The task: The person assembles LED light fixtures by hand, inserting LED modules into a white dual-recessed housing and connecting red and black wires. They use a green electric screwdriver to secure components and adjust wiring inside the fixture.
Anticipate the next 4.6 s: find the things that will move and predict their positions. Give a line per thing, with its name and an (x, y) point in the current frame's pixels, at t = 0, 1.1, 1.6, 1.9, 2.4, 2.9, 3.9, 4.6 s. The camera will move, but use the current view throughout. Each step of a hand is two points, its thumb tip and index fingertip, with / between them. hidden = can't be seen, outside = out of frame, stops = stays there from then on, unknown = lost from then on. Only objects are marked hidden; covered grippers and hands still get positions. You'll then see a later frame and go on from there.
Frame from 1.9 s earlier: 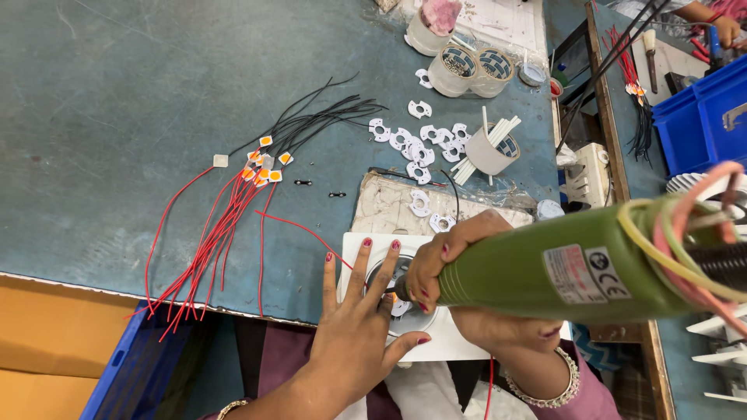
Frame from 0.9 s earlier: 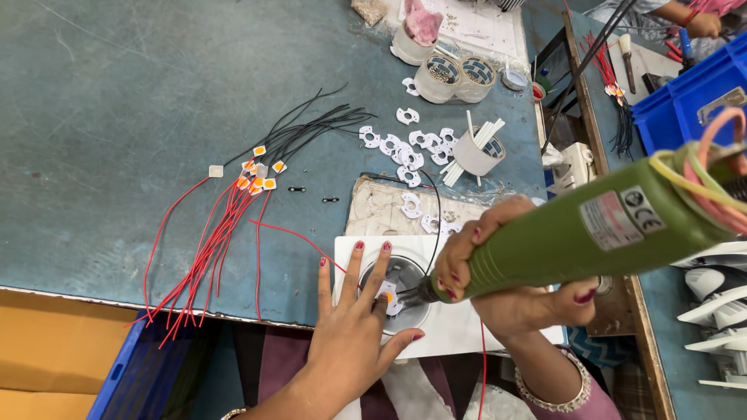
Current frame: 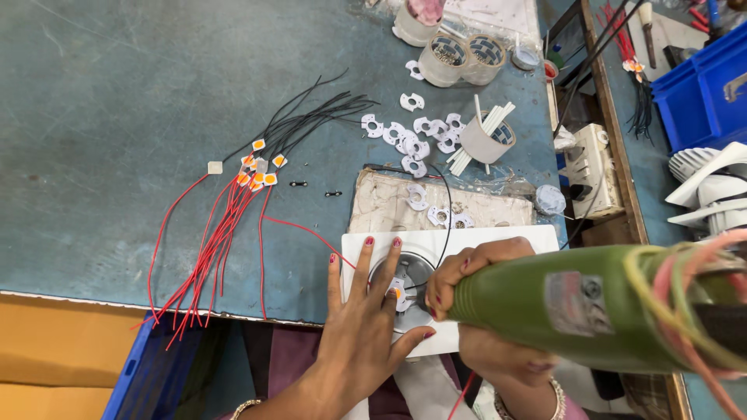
green electric screwdriver: (572, 303) outside stops
white dual-recessed light housing: (449, 292) (442, 287) (438, 280) (435, 267) (435, 266) (440, 268) (438, 266) (447, 265)
thin black metal tool: hidden hidden hidden hidden hidden hidden (514, 242) (493, 230)
left hand: (431, 334)/(388, 292) (513, 247)/(505, 184) (480, 247)/(484, 230) (468, 223)/(472, 202) (468, 219)/(469, 192) (470, 218)/(473, 194) (503, 182)/(484, 193) (477, 189)/(480, 197)
right hand: (554, 366)/(480, 265) outside (537, 275)/(540, 256) (528, 237)/(535, 214) (507, 247)/(481, 224) (555, 242)/(543, 225) (524, 256)/(526, 253) (503, 238)/(509, 236)

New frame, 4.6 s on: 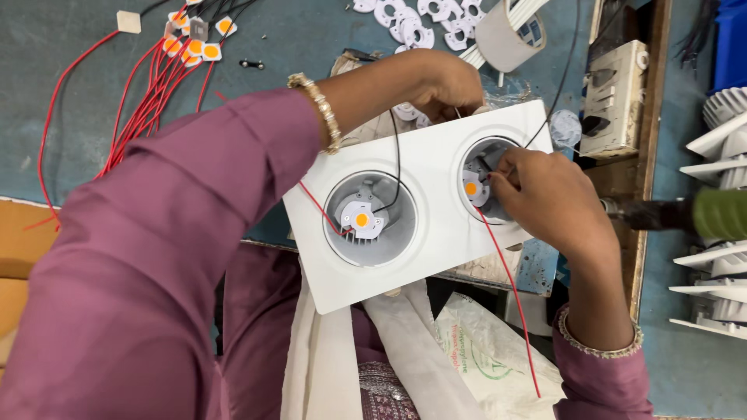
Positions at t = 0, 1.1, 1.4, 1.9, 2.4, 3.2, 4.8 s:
white dual-recessed light housing: (426, 202) (440, 196) (438, 196) (443, 193) (435, 195) (421, 205) (382, 108)
thin black metal tool: (486, 167) (480, 156) (482, 156) hidden hidden hidden (504, 162)
left hand: (476, 115)/(478, 125) (474, 132)/(479, 136) (473, 131)/(478, 135) (477, 126)/(479, 133) (473, 120)/(477, 131) (456, 144)/(468, 143) (392, 101)/(392, 89)
right hand: (496, 178)/(502, 176) (486, 169)/(499, 166) (491, 169)/(501, 169) (483, 156)/(491, 158) (480, 156)/(495, 158) (472, 154)/(483, 160) (480, 190)/(495, 166)

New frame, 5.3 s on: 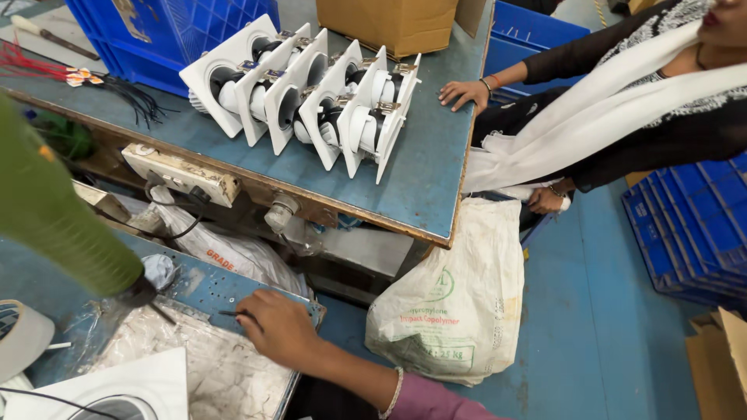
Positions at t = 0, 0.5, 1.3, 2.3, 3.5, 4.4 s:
thin black metal tool: (233, 314) (232, 314) (254, 310) stops
right hand: (241, 321)/(241, 313) (246, 324)/(233, 315) (136, 383)/(109, 386) (156, 364)/(115, 373) (154, 361)/(130, 362) (144, 375)/(126, 373)

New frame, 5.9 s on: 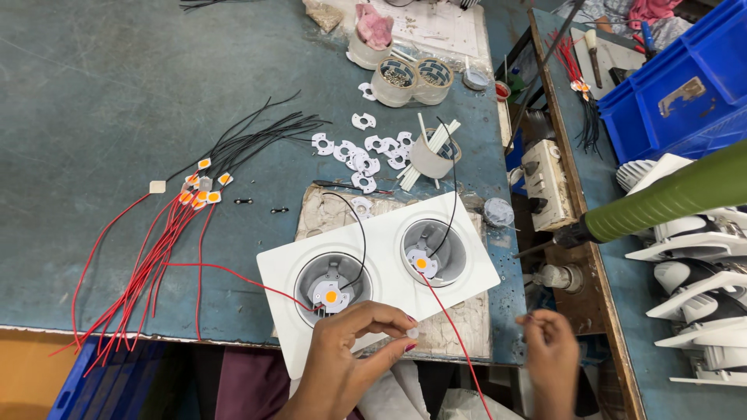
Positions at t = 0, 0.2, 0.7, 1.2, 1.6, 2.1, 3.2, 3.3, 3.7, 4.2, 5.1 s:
thin black metal tool: (526, 318) (503, 334) (424, 387) hidden hidden hidden hidden hidden hidden hidden hidden
small white plastic cap: (412, 334) (418, 337) (425, 356) (432, 364) (433, 378) (424, 381) hidden hidden hidden hidden hidden
left hand: (408, 348)/(406, 326) (413, 354)/(414, 328) (419, 371)/(420, 346) (424, 377)/(421, 358) (422, 393)/(435, 370) (421, 393)/(433, 382) (409, 390)/(417, 406) (406, 389)/(415, 406) (392, 374)/(407, 396) (383, 345)/(388, 337) (396, 347)/(397, 328)
right hand: (528, 322)/(527, 320) (505, 373)/(491, 359) (428, 398)/(419, 390) (430, 393)/(421, 378) (433, 397)/(418, 377) (419, 384)/(403, 365) (399, 352)/(379, 351) (396, 349)/(377, 350) (395, 352)/(379, 362) (402, 356)/(395, 368) (509, 307)/(516, 289)

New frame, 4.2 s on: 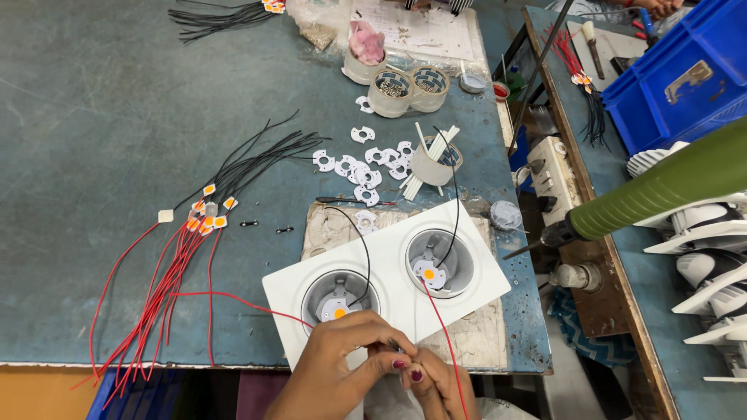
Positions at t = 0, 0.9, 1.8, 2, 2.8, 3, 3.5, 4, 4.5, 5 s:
white dual-recessed light housing: (389, 285) (389, 285) (390, 291) (390, 289) (375, 310) (376, 310) (377, 309) stops
left hand: (394, 362)/(399, 354) (408, 364)/(408, 344) (419, 360)/(423, 278) (381, 350)/(425, 287) (390, 380)/(420, 326) (390, 383)/(421, 326) (392, 383)/(423, 325) (392, 382)/(423, 326) (393, 376)/(422, 325) (397, 370)/(422, 326)
right hand: (417, 371)/(412, 383) (525, 313)/(531, 294) (498, 278)/(504, 271) (499, 271)/(502, 264) (464, 278)/(458, 271) (456, 281)/(449, 280) (457, 286)/(451, 277) (462, 280)/(455, 270) (465, 272)/(463, 250) (460, 270)/(454, 254)

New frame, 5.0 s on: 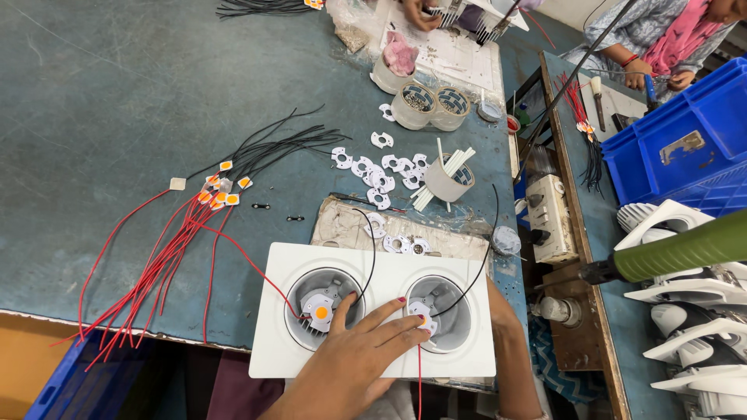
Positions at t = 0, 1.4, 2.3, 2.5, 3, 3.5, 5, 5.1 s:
right hand: (454, 288)/(449, 271) (458, 280)/(444, 278) (459, 285)/(445, 281) (465, 292)/(450, 286) (467, 303)/(452, 293) stops

